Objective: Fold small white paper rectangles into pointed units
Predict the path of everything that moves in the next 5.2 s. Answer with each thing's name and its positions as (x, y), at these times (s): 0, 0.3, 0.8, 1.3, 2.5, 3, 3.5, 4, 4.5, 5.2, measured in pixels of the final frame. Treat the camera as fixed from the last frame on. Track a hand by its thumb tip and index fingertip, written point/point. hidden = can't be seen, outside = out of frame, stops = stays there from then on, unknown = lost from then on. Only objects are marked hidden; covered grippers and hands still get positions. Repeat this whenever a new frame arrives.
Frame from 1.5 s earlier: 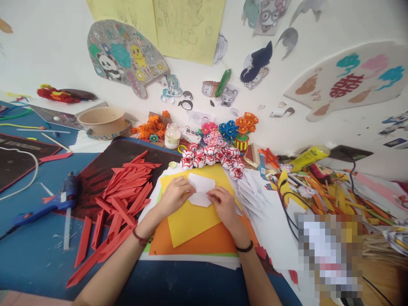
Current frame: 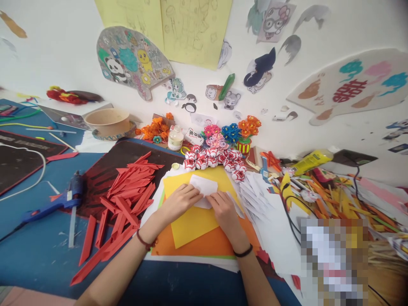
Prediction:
white paper rectangle (folded into a pointed unit): (203, 202) (203, 202) (202, 201) (202, 201) (203, 200) (202, 203) (202, 213) (203, 212) (205, 203) (204, 195)
left hand: (199, 200)/(203, 196) (197, 198)/(200, 198) (199, 200)/(198, 199) (198, 201)/(197, 201) (195, 196)/(198, 193) (197, 196)/(197, 198) (203, 205)/(201, 209) (203, 205)/(201, 207) (195, 194)/(197, 192) (196, 196)/(194, 200)
right hand: (211, 199)/(205, 200) (210, 199)/(204, 200) (207, 201)/(205, 205) (206, 200)/(206, 207) (216, 203)/(213, 188) (211, 202)/(207, 200) (206, 207)/(205, 211) (210, 205)/(207, 210) (218, 204)/(214, 204) (218, 201)/(216, 196)

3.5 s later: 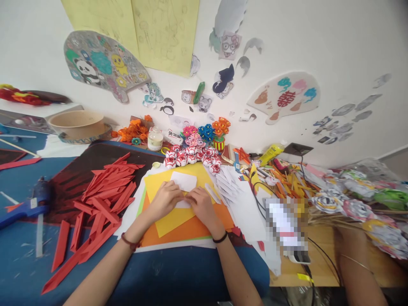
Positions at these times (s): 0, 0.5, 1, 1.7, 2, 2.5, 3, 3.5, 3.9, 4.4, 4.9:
white paper rectangle (folded into a pointed unit): (183, 203) (184, 202) (186, 193) (184, 186) (184, 195) (184, 198) (184, 199) stops
left hand: (184, 196)/(182, 200) (184, 196)/(182, 198) (176, 187)/(178, 185) (176, 188)/(175, 192) (176, 193)/(176, 195) (178, 193)/(177, 195) (178, 193)/(180, 195) stops
right hand: (187, 197)/(186, 201) (191, 195)/(188, 200) (197, 193)/(194, 194) (196, 189)/(195, 186) (195, 194)/(195, 187) (192, 197)/(193, 199) (193, 196)/(192, 199) (194, 196)/(191, 196) (196, 197)/(193, 199) stops

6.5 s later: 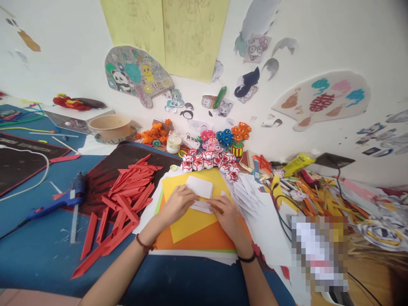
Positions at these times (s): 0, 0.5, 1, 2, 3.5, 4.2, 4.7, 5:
left hand: (195, 199)/(200, 201) (198, 203)/(201, 199) (199, 202)/(201, 200) (196, 200)/(199, 203) (193, 200)/(201, 203) (196, 206)/(199, 205) (196, 208)/(195, 208) (197, 207)/(196, 207)

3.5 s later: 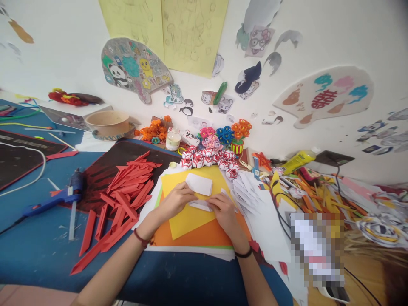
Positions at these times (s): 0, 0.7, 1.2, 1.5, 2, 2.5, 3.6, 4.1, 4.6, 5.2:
left hand: (192, 197)/(201, 200) (196, 203)/(199, 202) (196, 205)/(194, 205) (196, 204)/(196, 204) (187, 195)/(196, 198) (195, 198)/(197, 197) (194, 207)/(191, 209) (201, 206)/(196, 208) (201, 206)/(196, 213) (198, 206)/(197, 211)
right hand: (210, 201)/(204, 202) (212, 203)/(202, 203) (207, 205)/(203, 205) (206, 205)/(202, 206) (214, 207)/(201, 204) (213, 209)/(202, 203) (209, 210)/(204, 211) (212, 206)/(207, 210) (211, 208)/(208, 215) (205, 212)/(202, 212)

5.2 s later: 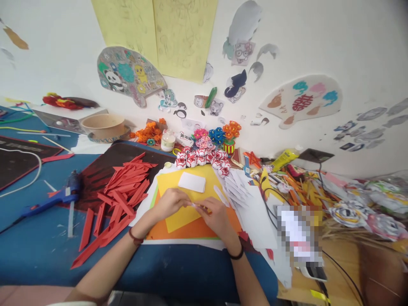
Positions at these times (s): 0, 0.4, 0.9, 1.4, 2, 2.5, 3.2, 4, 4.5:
white paper rectangle (folded into a pointed unit): (196, 206) (197, 209) (209, 195) (234, 191) (228, 200) hidden hidden hidden hidden
white paper rectangle: hidden hidden hidden hidden (194, 181) (195, 188) (196, 182) (193, 198) (191, 199)
left hand: (192, 202)/(191, 207) (195, 209)/(194, 212) (191, 197)/(193, 191) (187, 192)/(189, 185) (186, 187)/(186, 187) (191, 186)/(189, 187) (187, 194)/(198, 187) (198, 185)/(197, 189) (196, 186)/(194, 193)
right hand: (198, 206)/(196, 207) (201, 206)/(197, 212) (216, 199)/(211, 196) (237, 195)/(238, 188) (223, 195)/(220, 189) (198, 187)/(198, 195) (199, 187)/(198, 192) (195, 192)/(197, 196) (193, 192)/(195, 198)

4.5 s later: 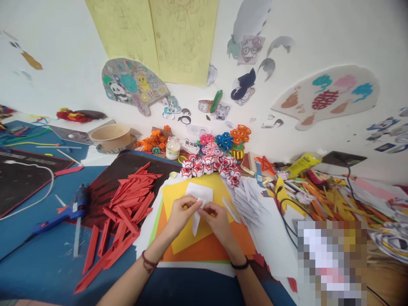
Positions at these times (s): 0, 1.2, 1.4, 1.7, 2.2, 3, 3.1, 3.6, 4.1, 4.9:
white paper rectangle: (197, 218) (197, 223) (198, 223) (202, 218) (206, 214) (212, 207) (216, 205) (214, 203) (204, 214) (200, 215)
left hand: (202, 203)/(200, 209) (201, 202)/(201, 209) (200, 201)/(201, 209) (205, 206)/(204, 214) (205, 206)/(206, 217) (208, 209)/(205, 222) (209, 211)/(205, 224) (208, 209)/(204, 224) (203, 203)/(200, 209) (193, 202)/(193, 203)
right hand: (199, 209)/(201, 215) (199, 213)/(208, 220) (200, 213)/(209, 221) (206, 206)/(213, 216) (208, 204)/(214, 215) (218, 199)/(222, 210) (220, 198)/(225, 209) (219, 198)/(211, 195) (204, 211)/(202, 206) (201, 211)/(199, 213)

